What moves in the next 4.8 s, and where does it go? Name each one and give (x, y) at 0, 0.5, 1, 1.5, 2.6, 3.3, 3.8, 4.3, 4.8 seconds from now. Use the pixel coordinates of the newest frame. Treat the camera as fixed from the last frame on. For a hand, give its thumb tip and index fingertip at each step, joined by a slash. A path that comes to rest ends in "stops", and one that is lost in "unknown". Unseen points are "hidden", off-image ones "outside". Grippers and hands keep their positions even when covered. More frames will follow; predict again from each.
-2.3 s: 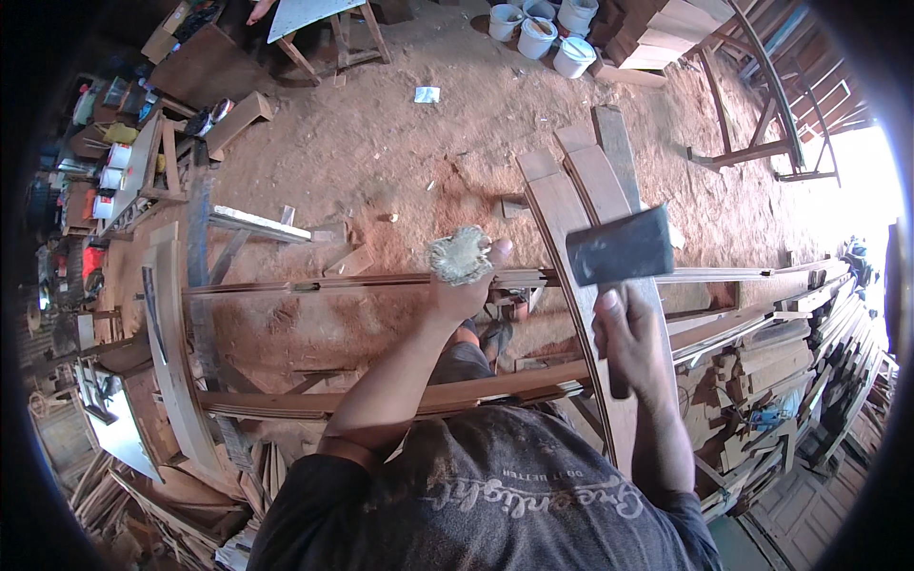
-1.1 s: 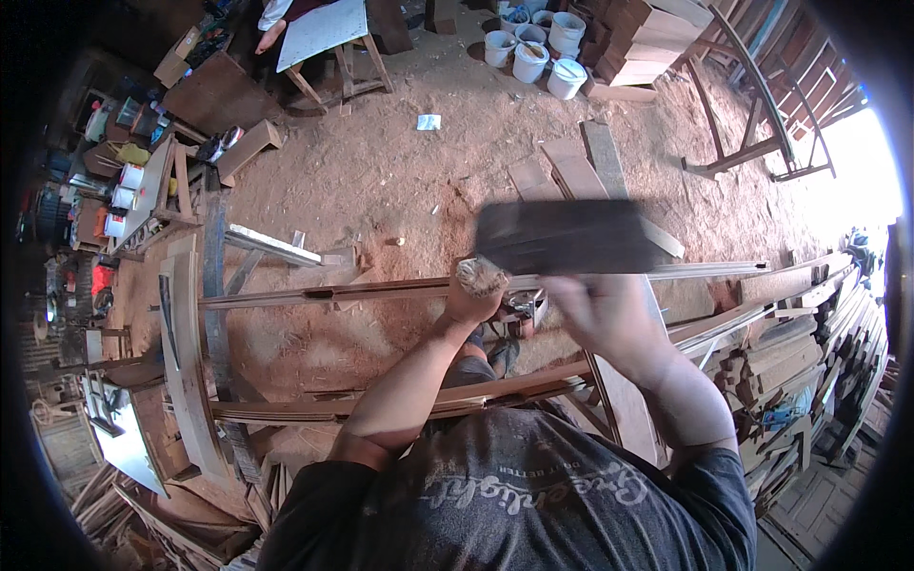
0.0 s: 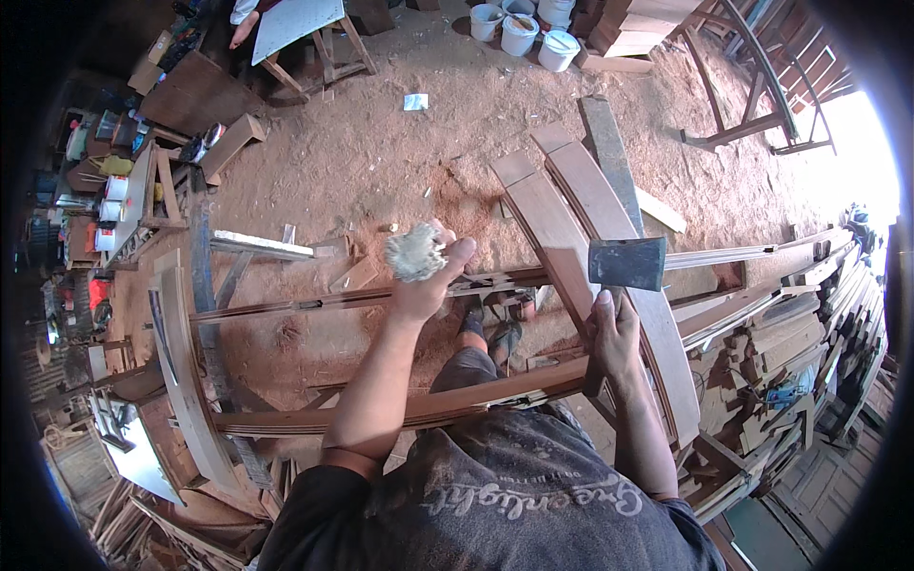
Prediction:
hatchet with dark steel head: (623, 271) (600, 272) (472, 269) (463, 261) (508, 243) (589, 212) (570, 242) (524, 247) (628, 190)
chisel with frayed wooden handle: (416, 254) (446, 293) (424, 280) (413, 265) (445, 256) (417, 258) (464, 258) (491, 269) (448, 266)
left hand: (464, 247)/(454, 251) (490, 281)/(473, 283) (457, 274)/(454, 254) (442, 253)/(442, 239) (496, 255)/(493, 249) (454, 246)/(451, 259) (498, 263)/(501, 249) (519, 253)/(514, 250) (486, 260)/(482, 257)
right hand: (607, 290)/(598, 311) (591, 300)/(586, 314) (501, 308)/(529, 288) (489, 307)/(517, 286) (524, 299)/(540, 277) (572, 258)/(578, 265) (528, 304)/(543, 294) (530, 286)/(562, 276) (598, 260)/(598, 286)

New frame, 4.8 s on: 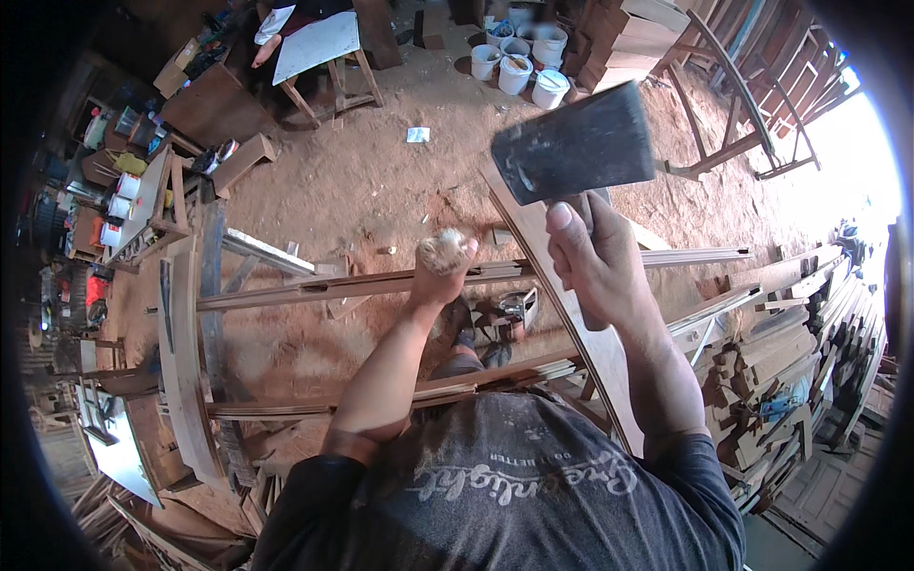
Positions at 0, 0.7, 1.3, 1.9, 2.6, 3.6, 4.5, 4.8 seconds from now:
hatchet with dark steel head: (574, 154) (485, 245) (555, 374) (537, 417) hidden (589, 518) hidden hidden
chisel with frayed wooden handle: (443, 254) (454, 274) (444, 248) (494, 341) (451, 435) (710, 478) (762, 323) (763, 308)
left hand: (475, 249)/(472, 247) (480, 261)/(488, 250) (473, 245)/(463, 254) (518, 348)/(500, 338) (465, 449)/(461, 433) (713, 492)/(704, 479) (772, 331)/(760, 325) (772, 309)/(764, 310)
right hand: (555, 201)/(562, 235) (503, 268)/(515, 257) (547, 406)/(551, 399) (525, 446)/(537, 438) (457, 567)/(461, 564) (583, 517)/(571, 525) (714, 428)/(712, 440) (734, 380)/(733, 393)

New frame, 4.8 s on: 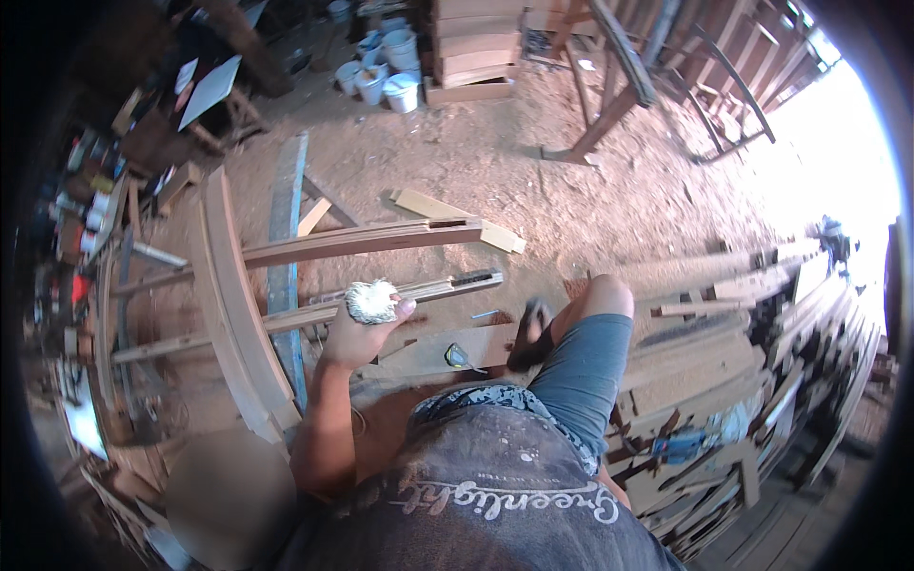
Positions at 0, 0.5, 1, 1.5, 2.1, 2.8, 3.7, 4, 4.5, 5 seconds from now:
hatchet with dark steel head: hidden (626, 283) (584, 148) (521, 168) (474, 173) (494, 159) (408, 161) (416, 181) (396, 249) (408, 302)
chisel with frayed wooden handle: (371, 301) (372, 272) (387, 352) (416, 373) (547, 386) (587, 328) (444, 335) (446, 332) (445, 319) (443, 317)
left hand: (410, 305)/(399, 307) (397, 251)/(389, 253) (383, 303)/(390, 321) (408, 346)/(400, 353) (528, 369)/(523, 374) (567, 309)/(562, 315) (417, 315)/(429, 321) (419, 312)/(434, 317) (421, 294)/(415, 305) (421, 295)/(413, 303)
right hand: (573, 410)/(574, 426) (618, 289)/(632, 297) (577, 157)/(592, 162) (531, 172)/(546, 166) (487, 177)/(496, 163) (507, 155)/(509, 139) (441, 156)/(438, 162) (458, 165)/(446, 173) (451, 211)/(420, 222) (441, 245)/(417, 251)

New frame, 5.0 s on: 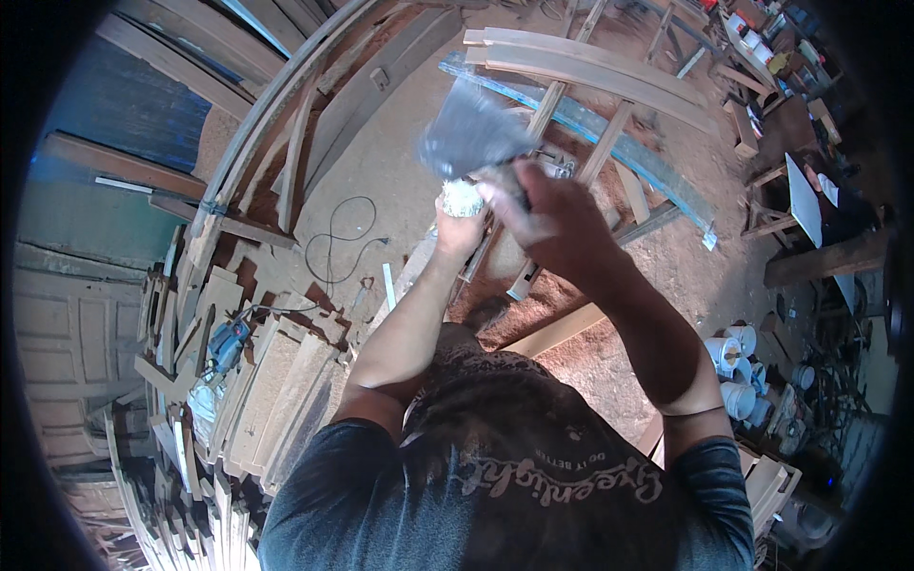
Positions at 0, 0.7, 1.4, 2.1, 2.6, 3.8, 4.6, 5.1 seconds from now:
hatchet with dark steel head: (474, 138) (491, 84) (556, 150) (497, 158) (483, 152) (550, 31) (487, 119) (499, 150)
chisel with frayed wooden handle: (461, 198) (468, 208) (450, 214) (434, 239) (442, 280) (446, 312) (417, 283) (441, 294)
left hand: (491, 194)/(490, 184) (496, 205)/(490, 189) (486, 207)/(472, 216) (465, 214)/(447, 220) (451, 251)/(437, 263) (451, 292)/(453, 304) (429, 258)/(417, 277) (454, 272)/(447, 278)
right hand: (504, 200)/(514, 180) (502, 163)/(518, 151) (563, 198)/(568, 194) (528, 175)/(535, 173) (525, 163)/(518, 154) (572, 49)/(567, 40) (530, 143)/(518, 123) (536, 147)/(528, 135)

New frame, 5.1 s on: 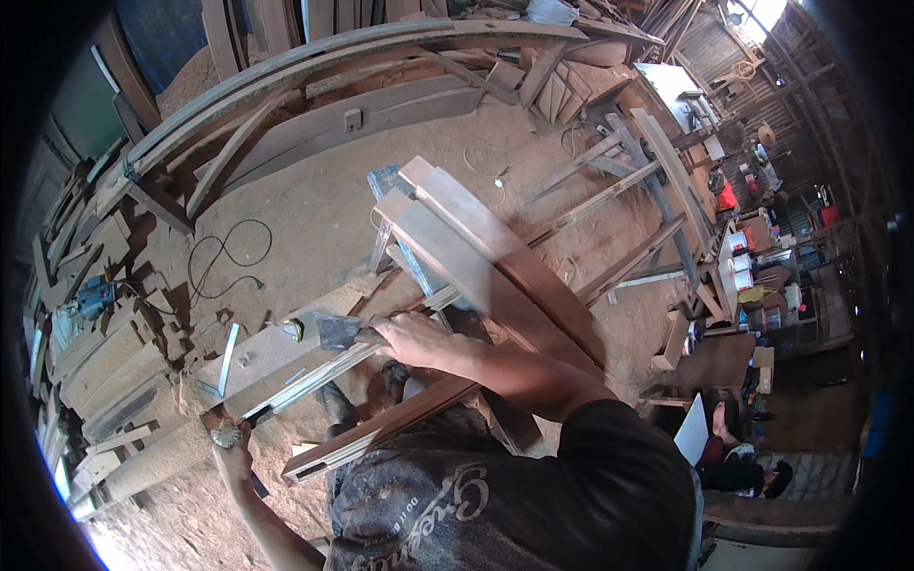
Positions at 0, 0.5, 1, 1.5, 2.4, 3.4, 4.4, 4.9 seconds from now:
hatchet with dark steel head: (343, 333) (363, 318) (322, 301) (304, 315) (169, 346) (145, 371) (279, 372) (260, 413)
chisel with frayed wooden handle: (228, 435) (200, 446) (209, 398) (211, 403) (213, 407) (231, 418) (247, 518) (283, 524)
left hand: (246, 424)/(242, 420) (213, 422)/(212, 421) (228, 375)/(228, 392) (228, 377)/(229, 398) (225, 383)/(229, 396) (243, 394)/(241, 397) (259, 500)/(244, 495) (267, 500)/(284, 503)
right hand: (382, 351)/(384, 329) (385, 346)/(393, 320) (346, 350)/(346, 328) (332, 367)/(335, 339) (218, 409)/(222, 382) (186, 445)/(205, 404) (306, 397)/(325, 393) (298, 440)/(306, 414)

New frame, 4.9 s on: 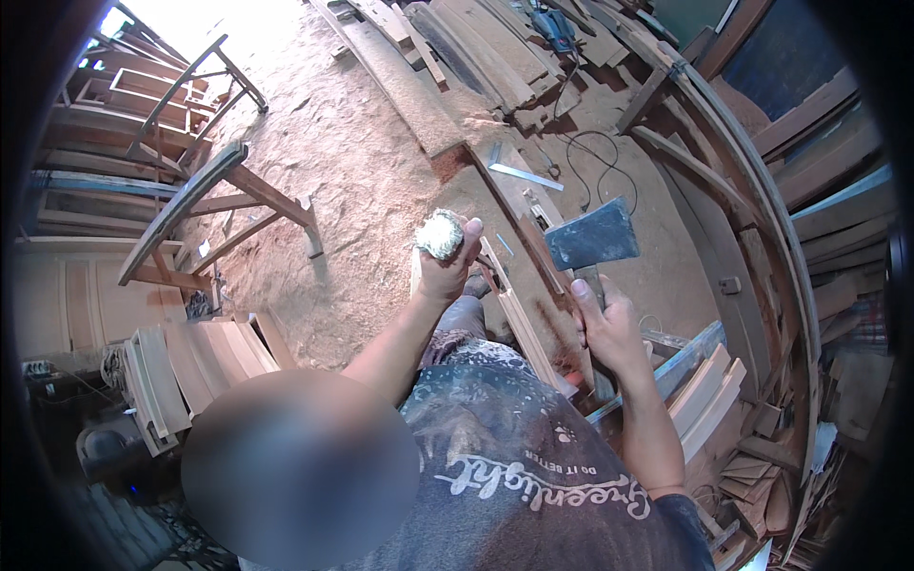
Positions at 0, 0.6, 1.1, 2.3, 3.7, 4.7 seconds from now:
hatchet with dark steel head: (591, 243) (578, 234) (560, 215) (544, 171) (554, 157) (623, 331)
chisel with frayed wooden handle: (441, 236) (458, 240) (458, 242) (464, 234) (491, 229) (486, 205)
left hand: (476, 223)/(470, 243) (491, 234)/(484, 239) (487, 238)/(486, 234) (502, 233)/(494, 237) (516, 235)/(512, 224) (525, 240)/(527, 234)
right hand: (577, 284)/(578, 287) (568, 278)/(574, 278) (553, 266)/(569, 259) (543, 234)/(546, 218) (524, 242)/(538, 208) (582, 359)/(589, 360)

